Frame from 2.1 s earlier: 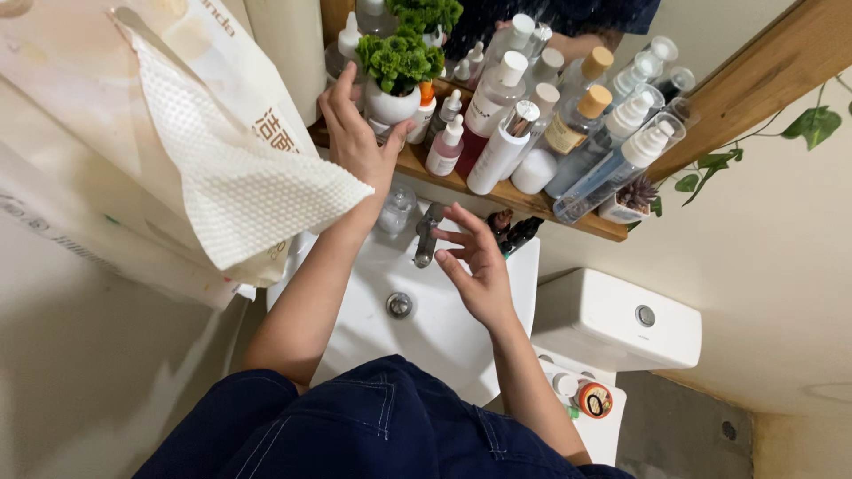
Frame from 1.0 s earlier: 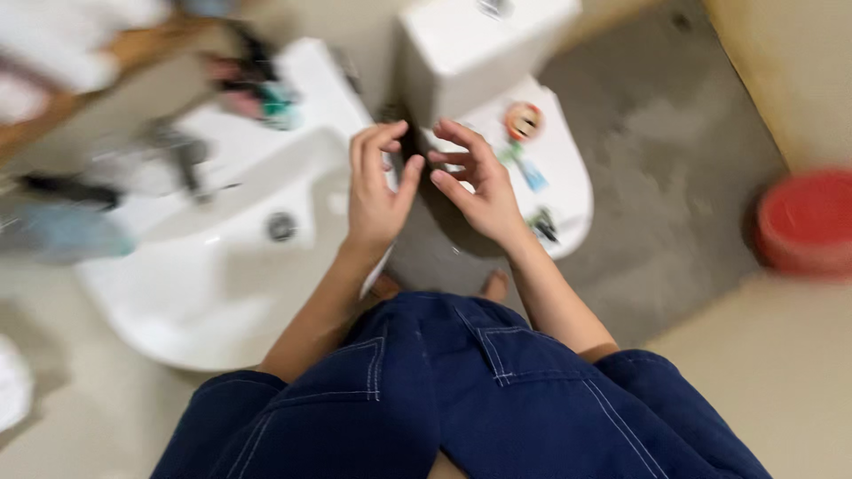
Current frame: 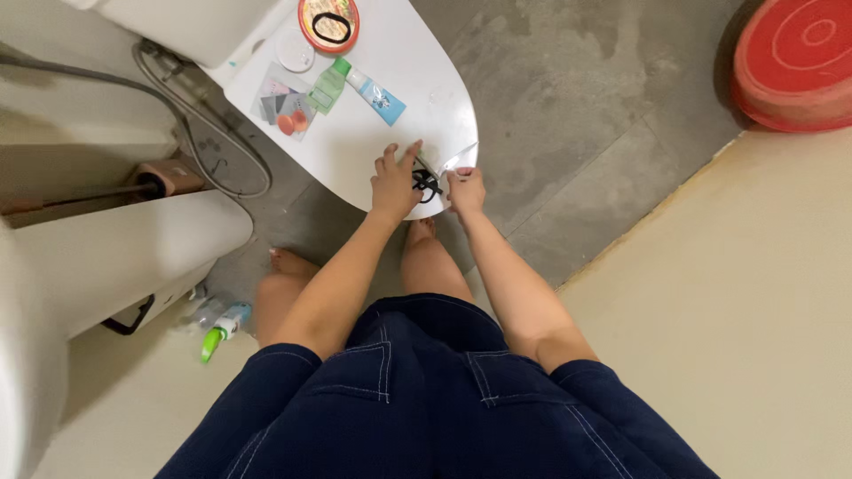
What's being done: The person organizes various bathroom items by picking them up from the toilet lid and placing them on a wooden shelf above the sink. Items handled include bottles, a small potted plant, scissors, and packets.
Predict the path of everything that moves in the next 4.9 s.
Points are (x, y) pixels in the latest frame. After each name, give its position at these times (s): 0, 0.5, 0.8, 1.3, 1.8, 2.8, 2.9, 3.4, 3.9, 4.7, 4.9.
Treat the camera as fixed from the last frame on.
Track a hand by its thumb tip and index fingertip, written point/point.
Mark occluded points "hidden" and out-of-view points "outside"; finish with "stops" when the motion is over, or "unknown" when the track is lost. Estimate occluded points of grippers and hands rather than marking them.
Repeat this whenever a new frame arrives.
black-handled scissors: (437, 177) (438, 179) (448, 184) (464, 199) outside outside outside outside outside outside outside
small green tube: (392, 189) (414, 152) (374, 173) (231, 249) outside outside outside outside outside outside outside
black razor: hidden hidden (422, 182) (412, 168) (46, 311) outside outside outside outside outside outside
slim silver metal tool: (427, 164) (427, 170) (426, 173) (411, 183) outside outside outside outside outside outside outside
left hand: (418, 196)/(418, 141) (411, 181)/(424, 154) (408, 178)/(415, 153) (402, 177)/(397, 160) (56, 315)/outside outside outside outside outside outside outside
right hand: (449, 172)/(459, 172) (442, 166)/(455, 175) (455, 165)/(465, 171) (467, 173)/(469, 170) (35, 297)/(83, 280) outside outside outside outside outside outside

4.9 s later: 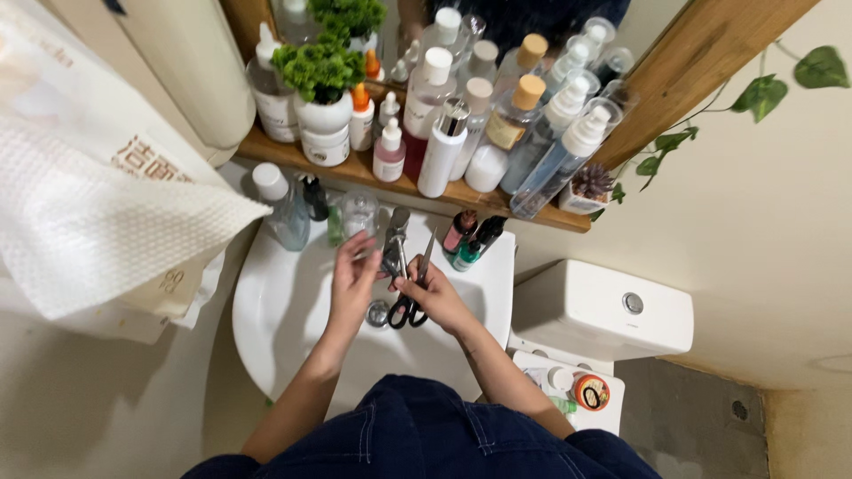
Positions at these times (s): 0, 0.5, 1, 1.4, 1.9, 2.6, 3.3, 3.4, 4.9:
black-handled scissors: (415, 291) (414, 271) (402, 278) (397, 276) (412, 281) (413, 279) (414, 276) (415, 276) (418, 258)
black razor: (390, 266) (362, 248) (377, 240) (373, 236) (354, 210) (373, 213) (370, 207) stops
slim silver metal tool: (402, 259) (396, 238) (392, 249) hidden hidden hidden hidden hidden hidden
left hand: (376, 257)/(365, 234) (359, 236)/(353, 219) (384, 245)/(371, 225) (383, 246)/(393, 248) (362, 220)/(362, 214) (377, 223)/(375, 221) (375, 211)/(370, 216) (377, 208)/(372, 215) (365, 222)/(371, 204)
right hand: (399, 278)/(414, 281) (399, 259)/(415, 260) (388, 267)/(402, 270) (382, 267)/(391, 259) (404, 280)/(408, 271) (406, 280)/(409, 273) (407, 277)/(411, 271) (406, 278)/(409, 271) (412, 266)/(414, 228)

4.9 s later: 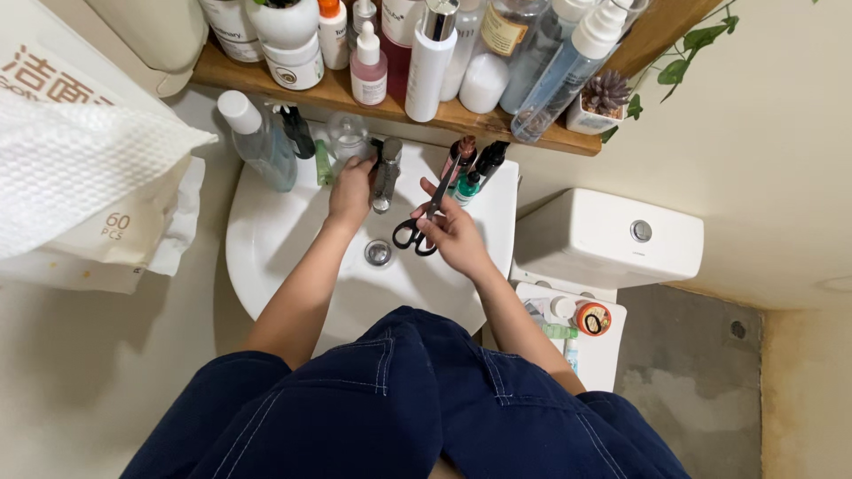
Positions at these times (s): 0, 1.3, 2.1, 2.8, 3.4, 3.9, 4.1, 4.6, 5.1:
black-handled scissors: (427, 216) (435, 218) (429, 214) (423, 217) (410, 205) (362, 192) (356, 204) (351, 194) (357, 181)
clear plastic jar: (347, 137) (343, 118) (346, 126) (336, 123) stops
pale blue bottle with white cap: (260, 142) (260, 142) (260, 142) (260, 142) (260, 142) (260, 142) (260, 142) (255, 133) (236, 105)
left hand: (370, 176)/(376, 156) (366, 134)/(324, 85) (368, 145)/(330, 94) (408, 249)/(406, 231) (385, 218)/(384, 202) (326, 200)/(325, 189) (326, 219)/(330, 213) (316, 150)/(258, 130) (278, 121)/(243, 111)
right hand: (421, 225)/(423, 184) (429, 214)/(425, 189) (424, 212)/(419, 186) (424, 214)/(422, 202) (425, 205)/(415, 195) (410, 210)/(397, 198) (395, 193)/(386, 181) (359, 185)/(350, 178) (371, 167)/(364, 159)

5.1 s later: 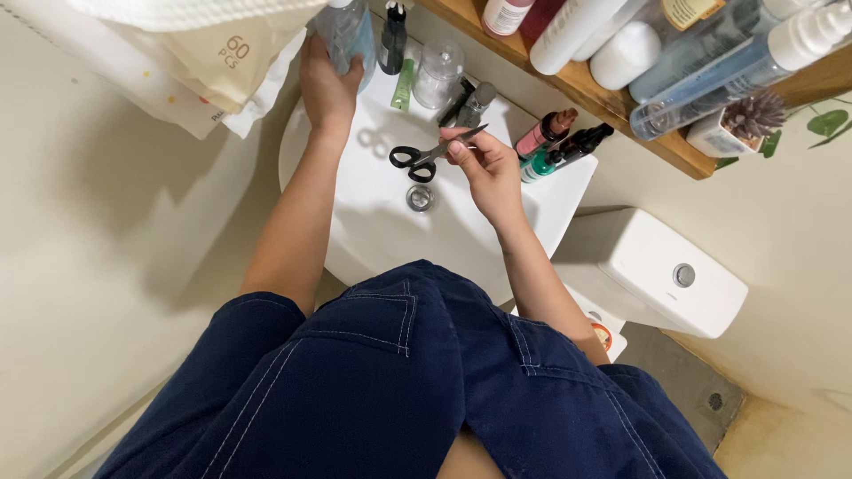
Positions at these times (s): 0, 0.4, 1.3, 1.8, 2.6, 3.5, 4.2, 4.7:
black-handled scissors: (431, 154) (430, 153) (443, 146) (432, 136) (490, 81) (488, 92) (484, 84) hidden
left hand: (358, 57)/(326, 35) (369, 65)/(344, 33) (404, 150)/(397, 126) (429, 163)/(434, 155) (453, 98)/(423, 46) (453, 110)/(430, 50) (450, 167)/(431, 108) (503, 224)/(509, 176)
right hand: (452, 145)/(446, 134) (452, 141)/(445, 131) (471, 136)/(466, 121) (431, 160)/(433, 140) (498, 95)/(490, 70) (493, 102)/(486, 82) (470, 169)/(493, 123) (506, 246)/(538, 215)

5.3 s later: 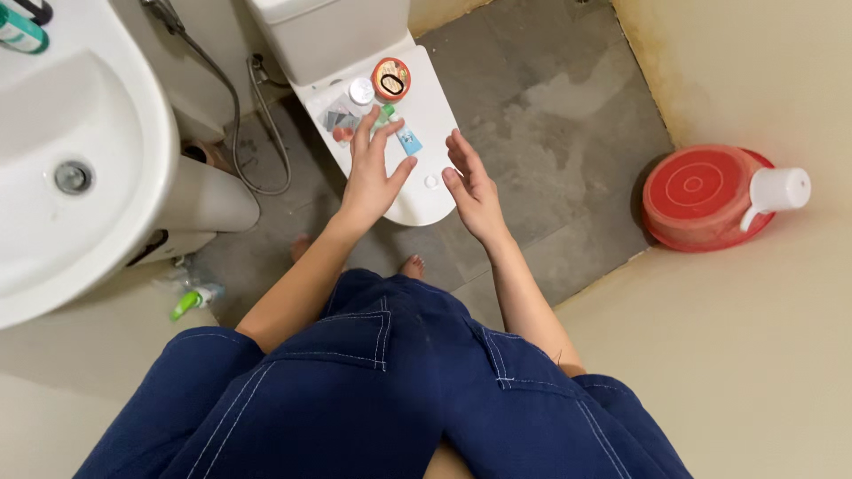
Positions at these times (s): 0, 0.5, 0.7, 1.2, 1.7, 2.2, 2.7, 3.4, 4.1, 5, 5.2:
bunch of sample packets: (338, 117) (338, 117) (338, 117) (338, 117) (379, 130) (372, 129) (380, 143) (245, 242) outside outside (3, 223)
small round pink container: (342, 134) (342, 134) (342, 134) (342, 134) (382, 142) (372, 135) (335, 167) (183, 298) outside outside outside
left hand: (412, 163)/(397, 122) (355, 155)/(332, 123) (363, 149)/(340, 117) (371, 163)/(349, 135) (384, 157)/(355, 138) (375, 148)/(351, 141) (393, 167)/(363, 117) (250, 224)/(235, 219) (26, 221)/(28, 212) (79, 218)/(49, 210) (101, 224)/(73, 231)
right hand: (444, 170)/(456, 133) (456, 163)/(466, 127) (446, 156)/(457, 120) (435, 156)/(441, 129) (428, 164)/(430, 141) (425, 159)/(425, 141) (392, 149)/(389, 131) (295, 179)/(296, 157) (117, 181)/(127, 141) (121, 164)/(125, 128) (135, 173)/(135, 135)

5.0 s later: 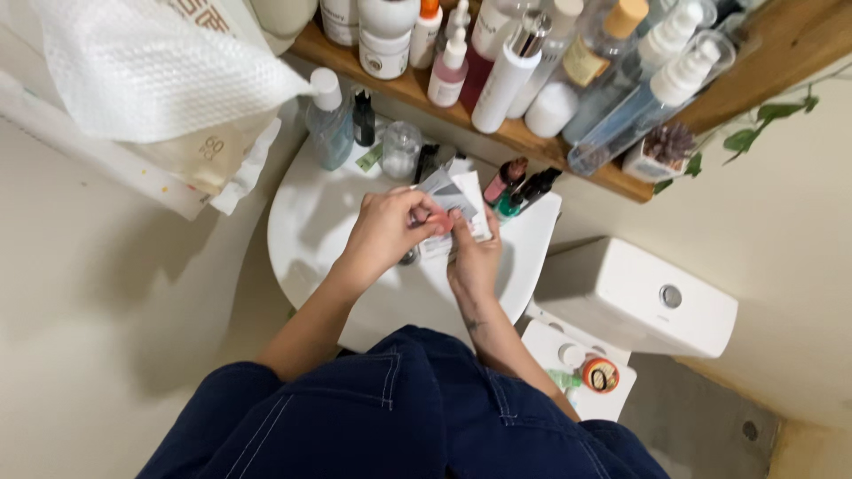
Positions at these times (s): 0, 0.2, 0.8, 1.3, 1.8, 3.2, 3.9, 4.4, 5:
bunch of sample packets: (453, 206) (450, 214) (445, 216) (443, 198) (433, 183) (446, 180) (443, 177) stops
small round pink container: (438, 222) (439, 231) (399, 101) (396, 96) (380, 87) (380, 87) (380, 87) (380, 87) hidden
left hand: (444, 228)/(433, 212) (442, 237)/(426, 228) (407, 105)/(397, 101) (412, 123)/(396, 108) (406, 186)/(394, 141) (416, 184)/(393, 150) (442, 179)/(438, 158) (428, 180)/(425, 153) (435, 171)/(420, 154)
right hand: (460, 213)/(474, 198) (456, 220)/(471, 203) (456, 219)/(466, 202) (455, 200)/(468, 180) (451, 190)/(457, 155) (461, 193)/(483, 170) (468, 204)/(480, 198) (468, 199)/(482, 193) (463, 199)/(490, 189)

